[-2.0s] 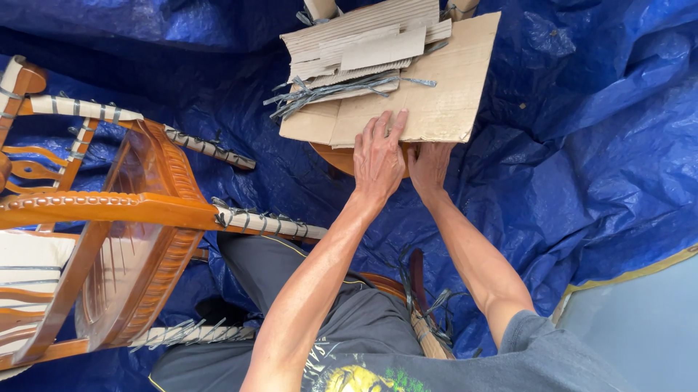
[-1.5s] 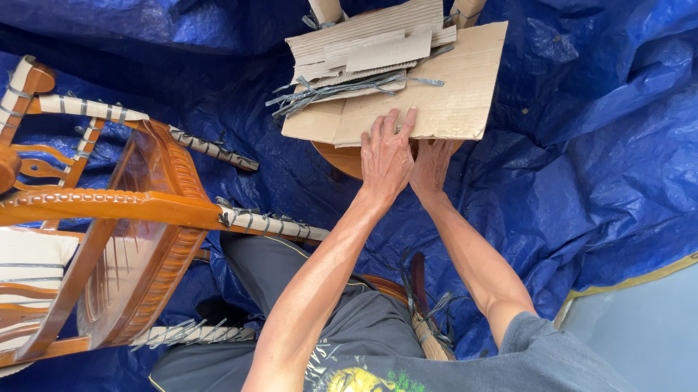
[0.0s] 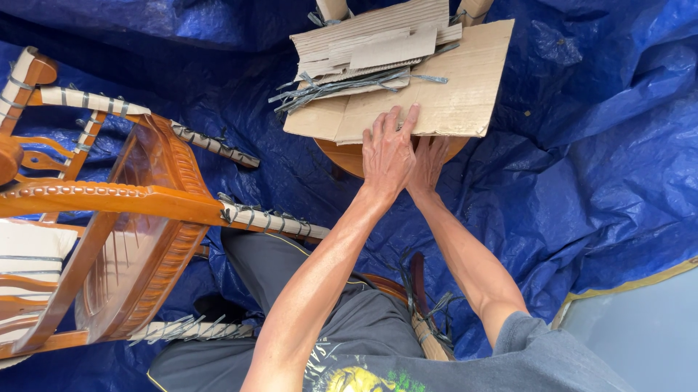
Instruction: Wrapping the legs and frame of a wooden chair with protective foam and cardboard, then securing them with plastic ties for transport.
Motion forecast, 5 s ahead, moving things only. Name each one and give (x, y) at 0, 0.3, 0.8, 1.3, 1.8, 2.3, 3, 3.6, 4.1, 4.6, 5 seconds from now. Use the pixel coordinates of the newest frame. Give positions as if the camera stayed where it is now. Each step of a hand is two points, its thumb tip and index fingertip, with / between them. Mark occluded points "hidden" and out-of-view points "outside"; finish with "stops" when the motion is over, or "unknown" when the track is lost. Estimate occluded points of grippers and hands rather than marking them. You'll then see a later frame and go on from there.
large flat cardboard sheet: (414, 94) (414, 95) (406, 109) (409, 124) (380, 123) stops
wide corrugated cardboard rectangle: (369, 70) (369, 70) (369, 70) (369, 70) (368, 80) (387, 79) (393, 92) (385, 97) stops
small folded corrugated cardboard piece: (393, 48) (393, 48) (393, 48) (393, 48) (393, 48) (393, 48) (393, 48) (410, 39) (387, 55) stops
large corrugated cardboard piece: (365, 26) (365, 26) (365, 26) (365, 26) (365, 26) (365, 26) (365, 26) hidden hidden (350, 65) (346, 64)
left hand: (406, 137)/(414, 104) (406, 138)/(414, 104) (405, 155)/(416, 121) (352, 209)/(345, 178) (300, 213)/(287, 191) (298, 207)/(286, 186) (297, 205)/(284, 183) (302, 202)/(290, 181) stops
right hand: (398, 143)/(428, 120) (402, 142)/(429, 121) (490, 152)/(472, 132) (496, 165)/(485, 156) (426, 94)/(425, 73) (442, 101)/(439, 91) (458, 110)/(448, 101) (457, 34)/outside (437, 58)/(434, 53) (443, 16)/(451, 2) (476, 28)/(462, 22)

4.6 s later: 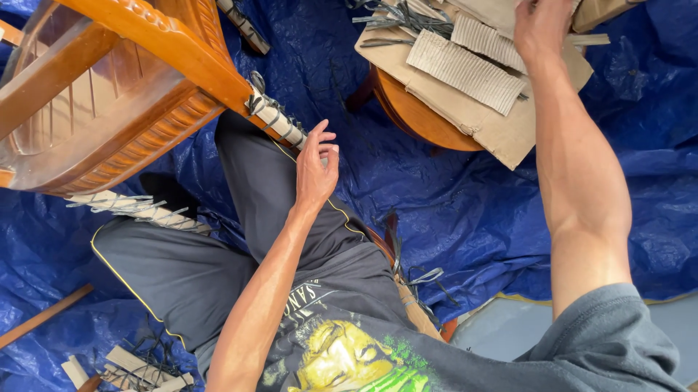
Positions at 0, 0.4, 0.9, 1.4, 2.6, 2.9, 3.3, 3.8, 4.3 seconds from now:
large corrugated cardboard piece: (496, 9) outside outside stops
long notched cardboard strip: hidden hidden (545, 34) (579, 13) (186, 205) (129, 196) (35, 136) (39, 122) (32, 121)
left hand: (334, 147)/(326, 119) (335, 147)/(328, 119) (334, 147)/(326, 120) (336, 148)/(328, 120) (151, 212)/(167, 190) (89, 218)/(105, 193) (7, 191)/(21, 180) outside/(11, 164) outside/(7, 162)
right hand: (520, 11)/(532, 0) (546, 35)/(536, 23) (539, 49)/(550, 27) (610, 56)/(613, 47) (281, 174)/(273, 140) (185, 147)/(188, 107) (73, 86)/(68, 39) (67, 68)/(62, 32) (65, 74)/(44, 58)

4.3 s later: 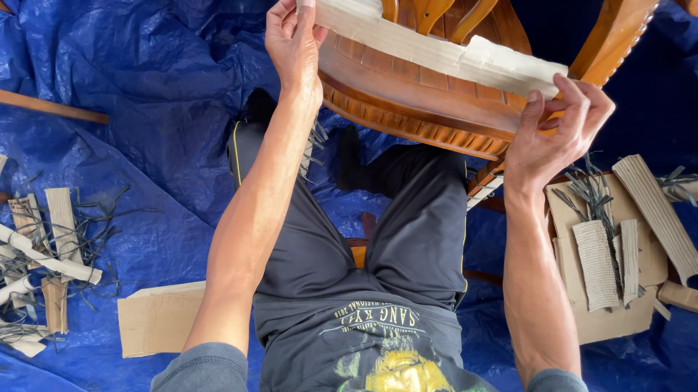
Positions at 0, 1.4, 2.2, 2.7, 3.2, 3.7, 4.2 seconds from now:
long notched cardboard strip: (431, 51) (434, 51) (439, 54) (441, 52) (447, 55) (462, 58) (482, 64)
left hand: (306, 1)/(301, 0) (400, 56)/(377, 6) (406, 60)/(375, 15) (418, 61)/(379, 20) (409, 63)/(377, 19) (481, 91)/(498, 61) (501, 85)/(532, 62)
right hand: (537, 93)/(556, 81) (479, 77)/(505, 63) (490, 83)/(523, 70) (510, 79)/(534, 68) (475, 74)/(502, 58) (500, 78)/(528, 50) (540, 117)/(570, 89)

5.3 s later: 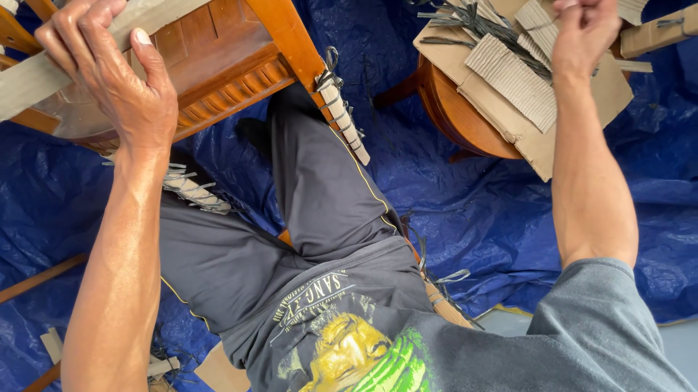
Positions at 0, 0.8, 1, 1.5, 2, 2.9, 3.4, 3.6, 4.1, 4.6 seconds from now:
long notched cardboard strip: (115, 33) (89, 54) (84, 59) (93, 61) (91, 61) (93, 56) (81, 60) (84, 55) (88, 55) (91, 55)
grey plastic tie: (551, 20) (267, 85) (202, 65) (212, 61) (173, 43) (139, 16) (125, 24) (129, 22) (143, 32) (156, 39)
right hand: outside (274, 97)/(275, 100) (211, 75)/(212, 83) (193, 30)/(195, 37) (172, 19)/(176, 39) (153, 15)/(149, 20) (156, 16)/(161, 19) (156, 15)/(163, 19) (155, 17)/(161, 23) (170, 55)/(171, 61)

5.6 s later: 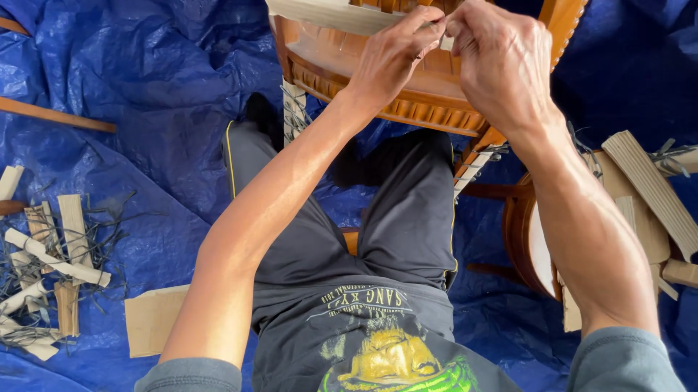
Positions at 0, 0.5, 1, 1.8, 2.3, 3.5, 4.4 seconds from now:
left hand: (428, 41)/(447, 22) (429, 40)/(446, 16) (424, 38)/(442, 19) (421, 35)/(441, 10) (423, 20)/(431, 5) (439, 52)/(430, 53) outside

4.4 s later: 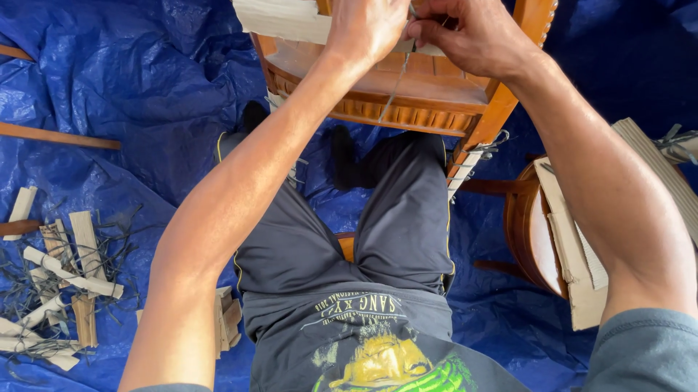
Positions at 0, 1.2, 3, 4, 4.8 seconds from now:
left hand: (408, 1)/(400, 2) (400, 41)/(392, 47) (395, 58)/(389, 67) (410, 12)/(400, 10) (409, 44)/(401, 40)

